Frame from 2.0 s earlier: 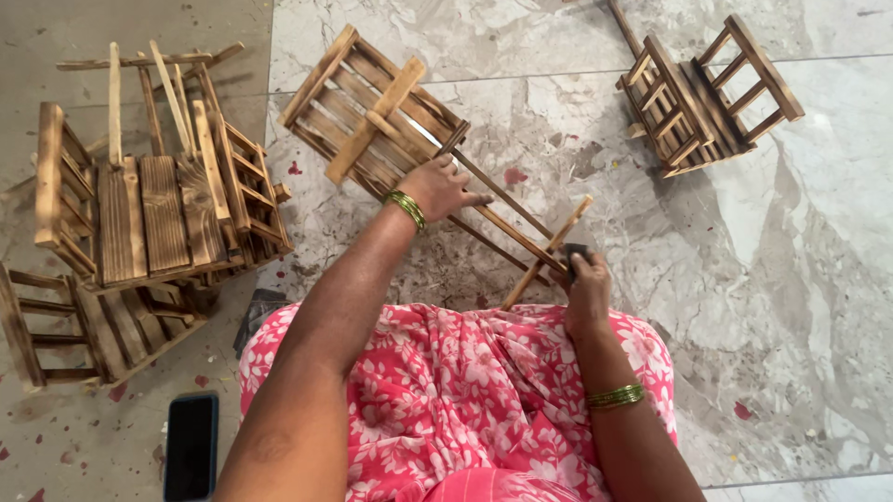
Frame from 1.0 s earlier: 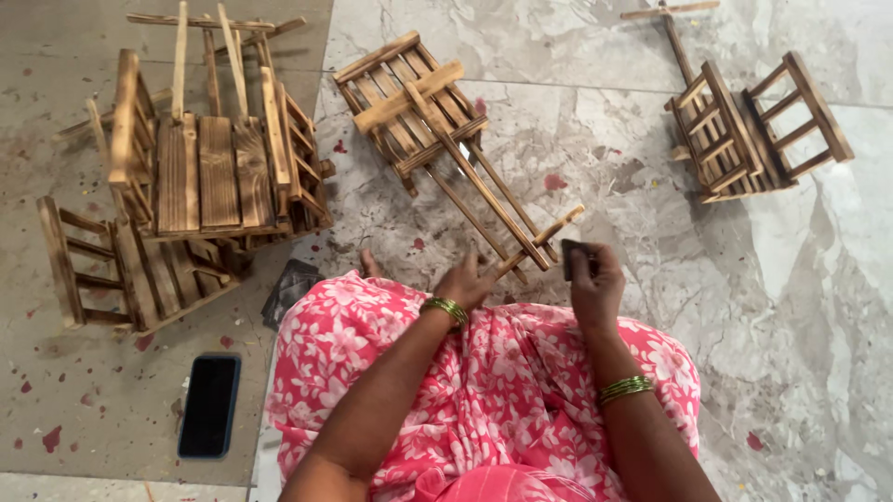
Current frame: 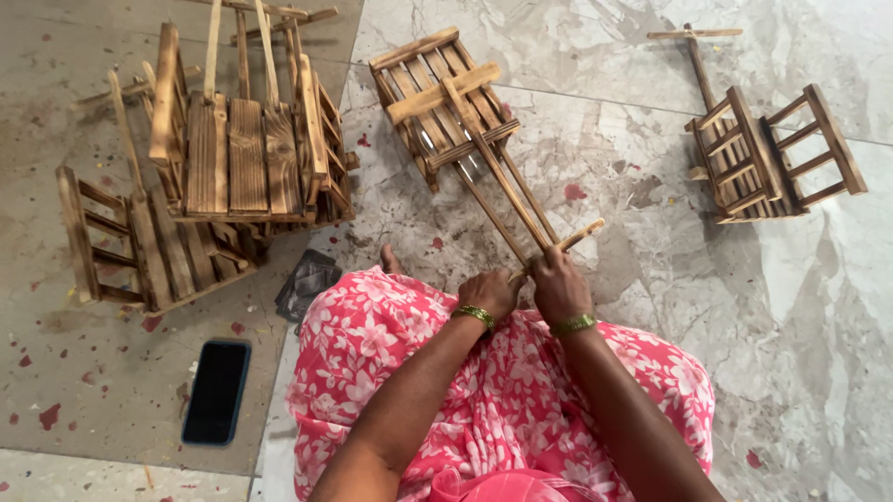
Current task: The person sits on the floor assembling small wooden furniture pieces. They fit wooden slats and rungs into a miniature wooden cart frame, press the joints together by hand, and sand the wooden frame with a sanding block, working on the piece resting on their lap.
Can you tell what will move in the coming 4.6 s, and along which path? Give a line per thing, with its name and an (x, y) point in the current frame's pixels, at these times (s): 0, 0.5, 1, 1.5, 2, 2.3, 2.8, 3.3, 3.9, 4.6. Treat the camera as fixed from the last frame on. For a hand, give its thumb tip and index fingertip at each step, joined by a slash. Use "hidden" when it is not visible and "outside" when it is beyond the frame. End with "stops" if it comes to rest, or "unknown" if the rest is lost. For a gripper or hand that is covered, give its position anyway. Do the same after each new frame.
dark sanding block: hidden hidden hidden hidden hidden hidden hidden (576, 253) (528, 254) (529, 264)
left hand: (525, 279)/(508, 289) (525, 276)/(508, 287) (525, 278)/(509, 284) (525, 279)/(508, 284) (524, 278)/(509, 282) (514, 288)/(508, 268) (514, 284)/(508, 272) (476, 281)/(485, 264) (509, 266)/(502, 263) (511, 274)/(507, 268)
right hand: (538, 269)/(533, 261) (533, 265)/(530, 258) (532, 262)/(534, 259) (535, 261)/(536, 255) (534, 263)/(537, 259) (532, 273)/(528, 275) (541, 264)/(536, 259) (575, 248)/(569, 243) (525, 252)/(530, 250) (525, 260)/(530, 260)

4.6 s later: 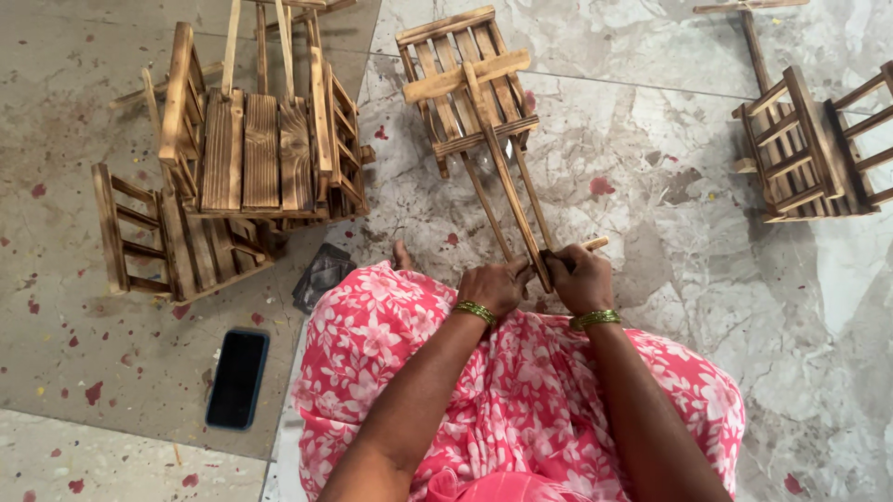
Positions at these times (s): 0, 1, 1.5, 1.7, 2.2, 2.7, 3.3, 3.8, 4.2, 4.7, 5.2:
dark sanding block: (553, 261) (550, 251) (551, 254) (552, 253) (543, 247) (547, 260) (562, 248) (612, 234) (596, 245) (582, 256) (566, 272)
right hand: (548, 256)/(554, 256) (550, 251)/(554, 252) (549, 251)/(553, 251) (549, 250)/(555, 251) (543, 244)/(547, 244) (551, 261)/(555, 257) (564, 244)/(569, 245) (600, 227)/(603, 231) (585, 240)/(586, 243) (585, 255)/(581, 253) (578, 262)/(577, 257)

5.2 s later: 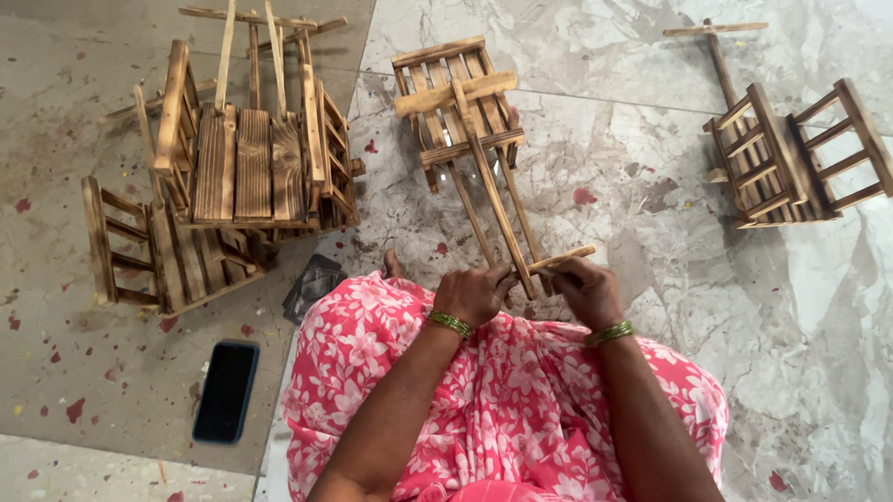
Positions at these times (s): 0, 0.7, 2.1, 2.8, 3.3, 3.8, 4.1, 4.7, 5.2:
dark sanding block: (553, 280) (562, 278) (582, 263) (593, 251) (606, 245) (587, 253) (557, 266) (560, 265) (602, 255)
right hand: (565, 271)/(564, 266) (567, 269)/(563, 265) (577, 255)/(576, 257) (602, 248)/(608, 249) (605, 251)/(602, 243) (595, 253)/(596, 246) (557, 269)/(556, 268) (571, 267)/(570, 272) (585, 256)/(586, 264)

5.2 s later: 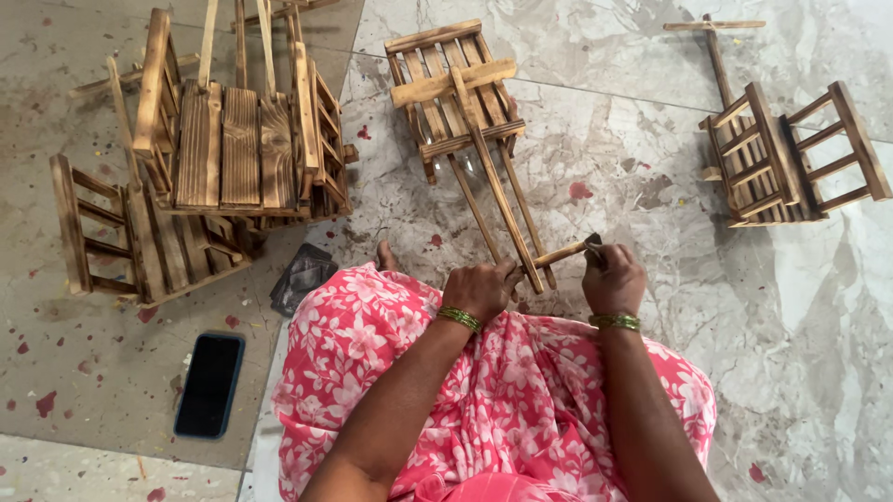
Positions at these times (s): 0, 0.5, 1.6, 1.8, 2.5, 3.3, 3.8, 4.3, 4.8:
miniature wooden cart: (472, 123) (472, 125) (480, 118) (497, 117) (550, 141) (556, 137) stops
dark sanding block: (594, 250) (554, 257) (596, 234) (580, 245) (523, 252) (530, 270) (527, 264) (517, 279) (515, 298)
left hand: (521, 275)/(512, 269) (522, 274)/(513, 267) (489, 276)/(501, 273) (482, 263)/(482, 271) (493, 283)/(489, 271) (504, 278)/(498, 267) (509, 276)/(504, 264) (507, 281)/(495, 272) (506, 285)/(497, 275)
right hand: (577, 250)/(578, 258) (566, 257)/(564, 259) (591, 232)/(598, 227) (580, 245)/(586, 242) (531, 262)/(519, 244) (534, 292)/(523, 266) (533, 277)/(519, 264) (529, 297)/(510, 277) (514, 307)/(512, 293)

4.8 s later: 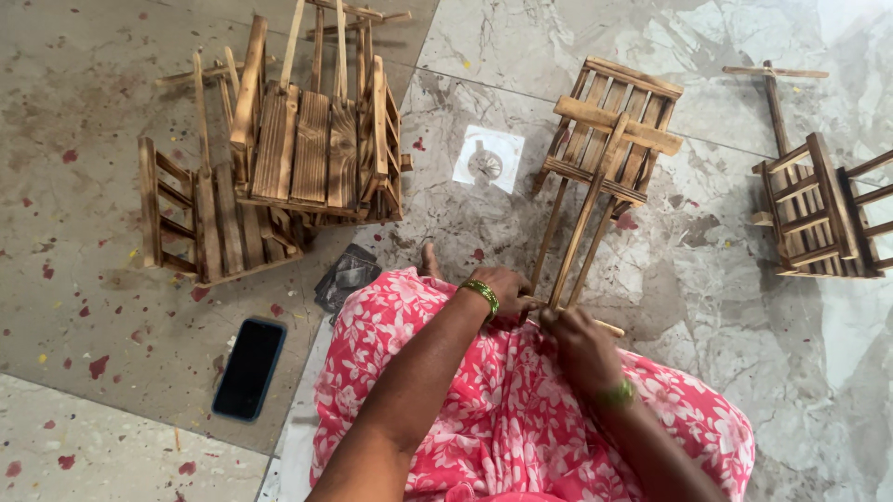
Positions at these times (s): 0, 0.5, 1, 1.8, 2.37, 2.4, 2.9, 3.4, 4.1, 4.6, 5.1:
miniature wooden cart: (603, 167) (601, 170) (598, 176) (600, 183) stops
dark sanding block: (546, 319) (586, 209) (561, 288) (595, 194) (597, 200) (591, 211) (586, 220) (586, 227) (583, 233) (571, 236) (579, 226)
left hand: (535, 306)/(527, 295) (530, 314)/(521, 305) (522, 318)/(519, 312) (523, 335)/(519, 331) stops
right hand: (543, 329)/(543, 314) (590, 206)/(577, 202) (553, 294)/(552, 286) (601, 201)/(592, 192) (597, 209)/(587, 206) (592, 217)/(581, 215) (591, 226)/(578, 219) (591, 229)/(576, 223) (590, 228)/(575, 227) (577, 229)/(564, 230) (580, 224)/(570, 223)

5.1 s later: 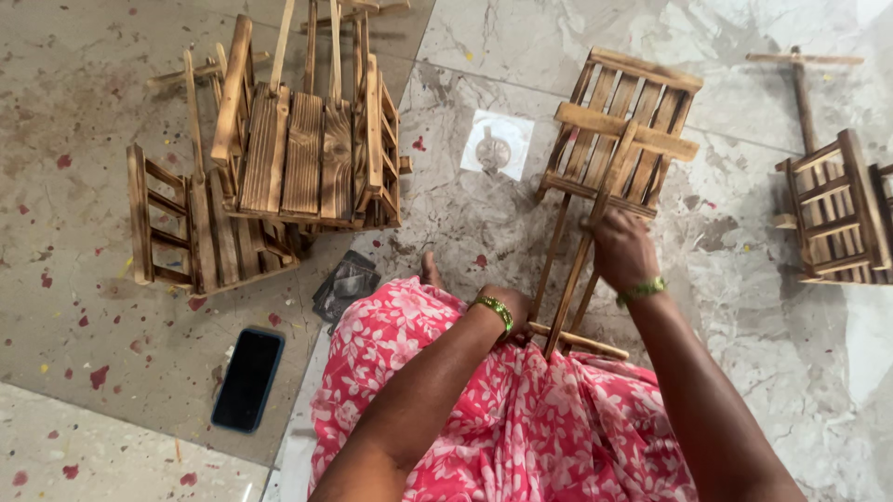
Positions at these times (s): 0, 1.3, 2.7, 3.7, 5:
miniature wooden cart: (607, 181) (607, 181) (591, 221) (592, 237) (585, 238)
dark sanding block: (587, 226) (587, 252) (606, 238) (630, 256) (621, 261)
left hand: (527, 335)/(523, 332) (527, 332)/(522, 322) (538, 412)/(510, 393) (560, 284)/(560, 274) (549, 287)/(551, 280)
right hand: (589, 223)/(579, 223) (590, 255)/(580, 248) (614, 247)/(604, 231) (628, 262)/(621, 248) (630, 268)/(619, 254)

